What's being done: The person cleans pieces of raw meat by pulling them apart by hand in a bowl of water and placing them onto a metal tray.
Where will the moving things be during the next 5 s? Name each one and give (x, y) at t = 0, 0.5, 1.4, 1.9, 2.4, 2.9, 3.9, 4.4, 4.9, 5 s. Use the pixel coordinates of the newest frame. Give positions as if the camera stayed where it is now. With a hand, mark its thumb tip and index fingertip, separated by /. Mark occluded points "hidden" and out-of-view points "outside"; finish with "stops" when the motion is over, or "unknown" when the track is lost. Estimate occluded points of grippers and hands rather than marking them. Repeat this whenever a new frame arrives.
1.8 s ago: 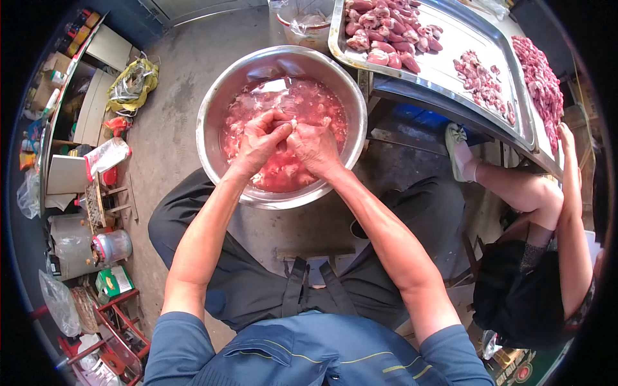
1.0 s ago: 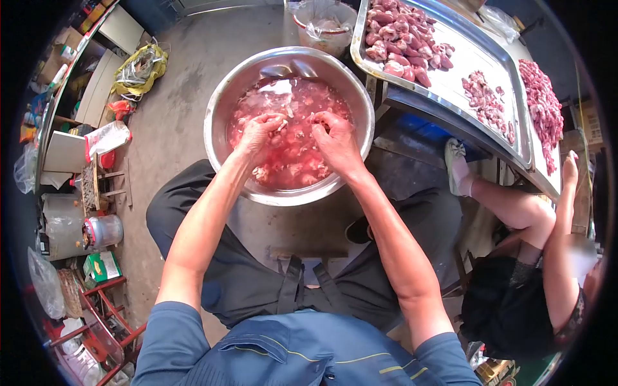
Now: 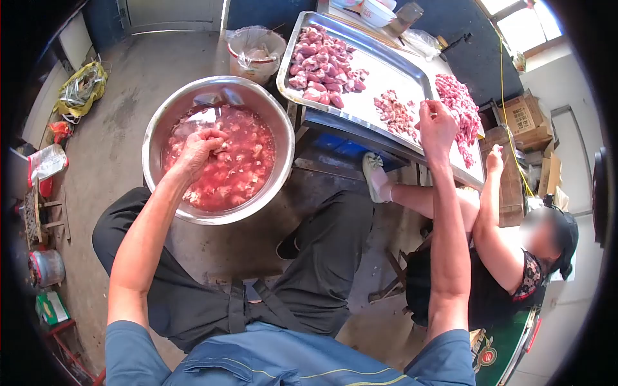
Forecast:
handful of raw meat pieces: (214, 147) (182, 124) (189, 134) (192, 139) (196, 138) (200, 142) (196, 136) (199, 140) (195, 138) (193, 139)
small raw meat piece: hidden hidden (212, 137) (217, 141) (214, 135) (214, 140) (213, 139) (214, 143) (222, 139) (231, 124)
left hand: (222, 141)/(225, 137) (186, 111)/(190, 116) (212, 141)/(208, 149) (208, 139)/(205, 140) (210, 139)/(209, 136) (215, 143)/(216, 145) (211, 132)/(212, 134) (212, 136)/(211, 138) (208, 141)/(208, 139) (205, 140)/(205, 137)
right hand: (423, 104)/(426, 104) (215, 154)/(216, 144) (215, 135)/(214, 134) (226, 132)/(224, 128) (215, 138)/(214, 134) (216, 136)/(215, 138) (211, 145)/(212, 140) (212, 148)/(220, 150) (224, 130)/(219, 144) (235, 114)/(228, 128)

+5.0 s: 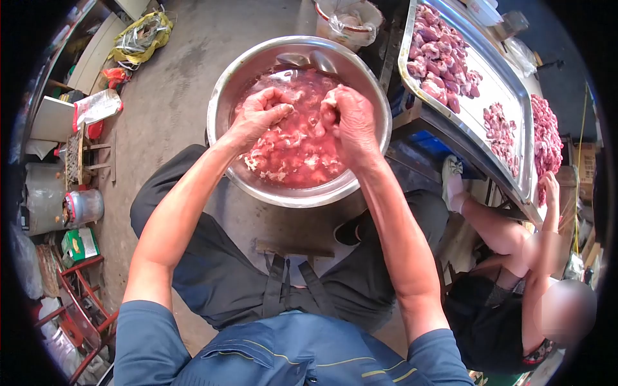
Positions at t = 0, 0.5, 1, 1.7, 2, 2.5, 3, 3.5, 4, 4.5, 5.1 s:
handful of raw meat pieces: (275, 104) (280, 111) (284, 115) (268, 98) (265, 100) (285, 123) (287, 131) (286, 136) (289, 135) (287, 129) (293, 119)
small raw meat piece: (330, 99) (356, 94) (511, 135) hidden hidden hidden hidden hidden hidden hidden hidden
small raw meat piece: hidden hidden hidden hidden (286, 143) (308, 131) (301, 132) (306, 126) (310, 124) (305, 123) (310, 124)
left hand: (291, 109)/(291, 105) (293, 100)/(291, 102) (298, 104)/(295, 106) (267, 92)/(272, 85) (266, 90)/(270, 88) (303, 131)/(298, 134) (306, 117)/(302, 125) (309, 125)/(307, 129) (306, 117)/(309, 118) (304, 116)/(304, 117) (308, 125)/(307, 121)
right hand: (337, 88)/(325, 104) (354, 102)/(354, 95) (515, 138)/(525, 130) (283, 139)/(285, 132) (283, 146)/(287, 141) (302, 139)/(303, 120) (294, 140)/(300, 127) (304, 137)/(312, 137) (319, 118)/(310, 136) (303, 129)/(306, 132) (307, 128)/(305, 138)

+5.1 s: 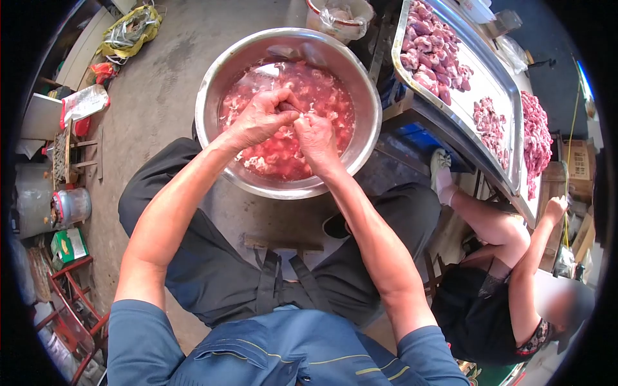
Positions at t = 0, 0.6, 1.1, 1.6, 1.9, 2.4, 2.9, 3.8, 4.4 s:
handful of raw meat pieces: (283, 109) (276, 113) (280, 119) (280, 120) (280, 120) (272, 113) (272, 118) (281, 122) (249, 108)
small raw meat piece: (300, 115) (304, 112) (294, 116) (293, 115) (294, 118) (318, 103) (318, 111) (514, 125) hidden
left hand: (298, 115)/(297, 112) (285, 100)/(289, 101) (291, 107)/(291, 109) (295, 110)/(291, 112) (296, 112)/(292, 115) (286, 116)/(284, 117) (288, 103)/(285, 103) (293, 100)/(289, 104) (257, 85)/(257, 94)
right hand: (297, 119)/(294, 129) (305, 111)/(304, 112) (292, 119)/(292, 120) (293, 120)/(295, 122) (295, 121)/(296, 122) (319, 102)/(312, 111) (322, 108)/(316, 111) (515, 127)/(516, 129) (278, 122)/(278, 112)

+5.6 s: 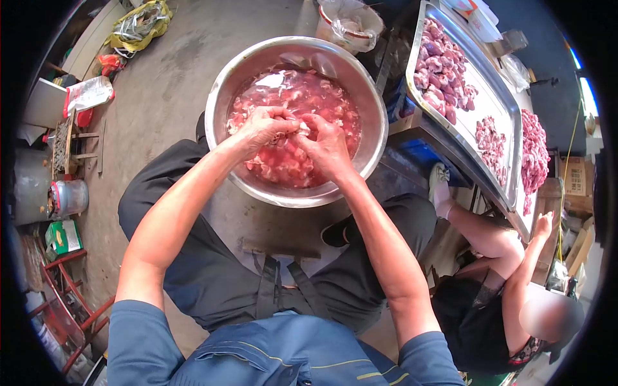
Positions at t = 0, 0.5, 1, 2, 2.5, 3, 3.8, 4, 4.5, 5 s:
small raw meat piece: (302, 128) (299, 129) (302, 128) (304, 116) (311, 116) (304, 122) (312, 124) (311, 137) (498, 138) (522, 144)
left hand: (297, 124)/(297, 124) (300, 125)/(295, 127) (298, 121)/(298, 120) (288, 103)/(292, 106) (302, 119)/(303, 119) (297, 115)/(295, 115) (293, 110)/(291, 111) (289, 106)/(286, 107) (293, 114)/(291, 111) (294, 116)/(295, 111)
right hand: (300, 134)/(304, 120) (298, 138)/(304, 140) (298, 131)/(305, 138) (300, 118)/(301, 104) (309, 114)/(306, 115) (312, 117)/(306, 118) (316, 125)/(311, 125) (310, 132)/(305, 132) (503, 140)/(500, 125) (522, 143)/(520, 136)

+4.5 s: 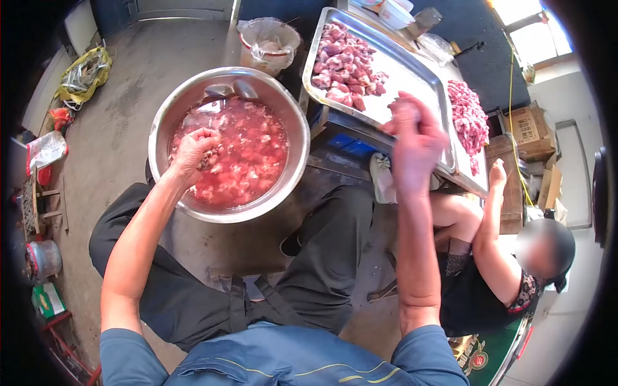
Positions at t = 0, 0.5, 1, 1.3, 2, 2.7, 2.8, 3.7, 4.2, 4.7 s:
handful of raw meat pieces: (208, 156) (211, 156) (193, 142) (191, 140) (211, 163) (214, 167) (214, 168) (211, 162) (213, 164) (210, 154)
small raw meat piece: (397, 106) (436, 106) hidden hidden hidden hidden hidden hidden hidden hidden
small raw meat piece: hidden hidden hidden (222, 171) (231, 150) (229, 149) (229, 149) (226, 142) (227, 148) (228, 152)
left hand: (219, 139)/(218, 137) (222, 141)/(221, 136) (192, 120)/(193, 123) (186, 113)/(187, 126) (224, 147)/(224, 150) (226, 144)/(228, 149) (226, 143)/(227, 146) (219, 137)/(223, 139) (224, 140)/(225, 144) (227, 148)/(226, 148)
right hand: (402, 106)/(396, 94) (435, 105)/(433, 100) (212, 169)/(213, 163) (218, 166)/(220, 167) (230, 157)/(226, 144) (228, 156)/(235, 158) (227, 157)/(236, 158) (232, 139)/(230, 150) (228, 156)/(233, 158) (227, 153)/(227, 164)

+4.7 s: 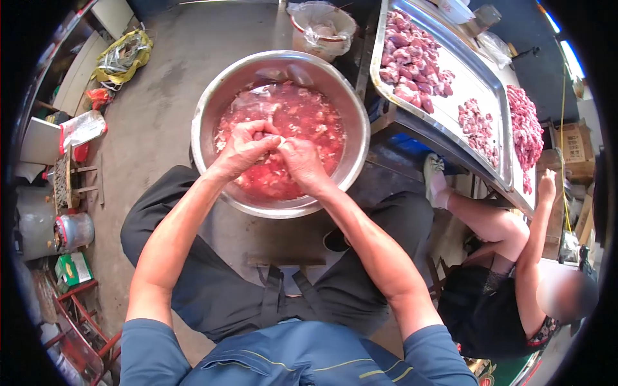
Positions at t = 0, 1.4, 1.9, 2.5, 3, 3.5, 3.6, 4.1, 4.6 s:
handful of raw meat pieces: (260, 143) (366, 43) (418, 61) hidden hidden hidden hidden hidden hidden
small raw meat piece: (280, 143) (282, 154) (291, 157) (513, 127) hidden hidden hidden hidden hidden
small raw meat piece: hidden hidden hidden (265, 146) (265, 130) (273, 140) (280, 143) (282, 150) (266, 135)
left hand: (279, 139)/(279, 139) (393, 23)/(384, 21) (357, 10)/(353, 6) (264, 151)/(271, 141) (274, 144)/(275, 138) (278, 139)/(277, 134) (281, 144)/(279, 139) (285, 148)/(284, 147) (268, 136)/(271, 131)
right hand: (279, 144)/(277, 156) (283, 157)/(281, 154) (291, 161)/(291, 158) (502, 123)/(511, 115) (478, 124)/(476, 117) (281, 156)/(285, 141) (281, 154)/(285, 145) (285, 157)/(292, 160) (307, 140)/(313, 151)

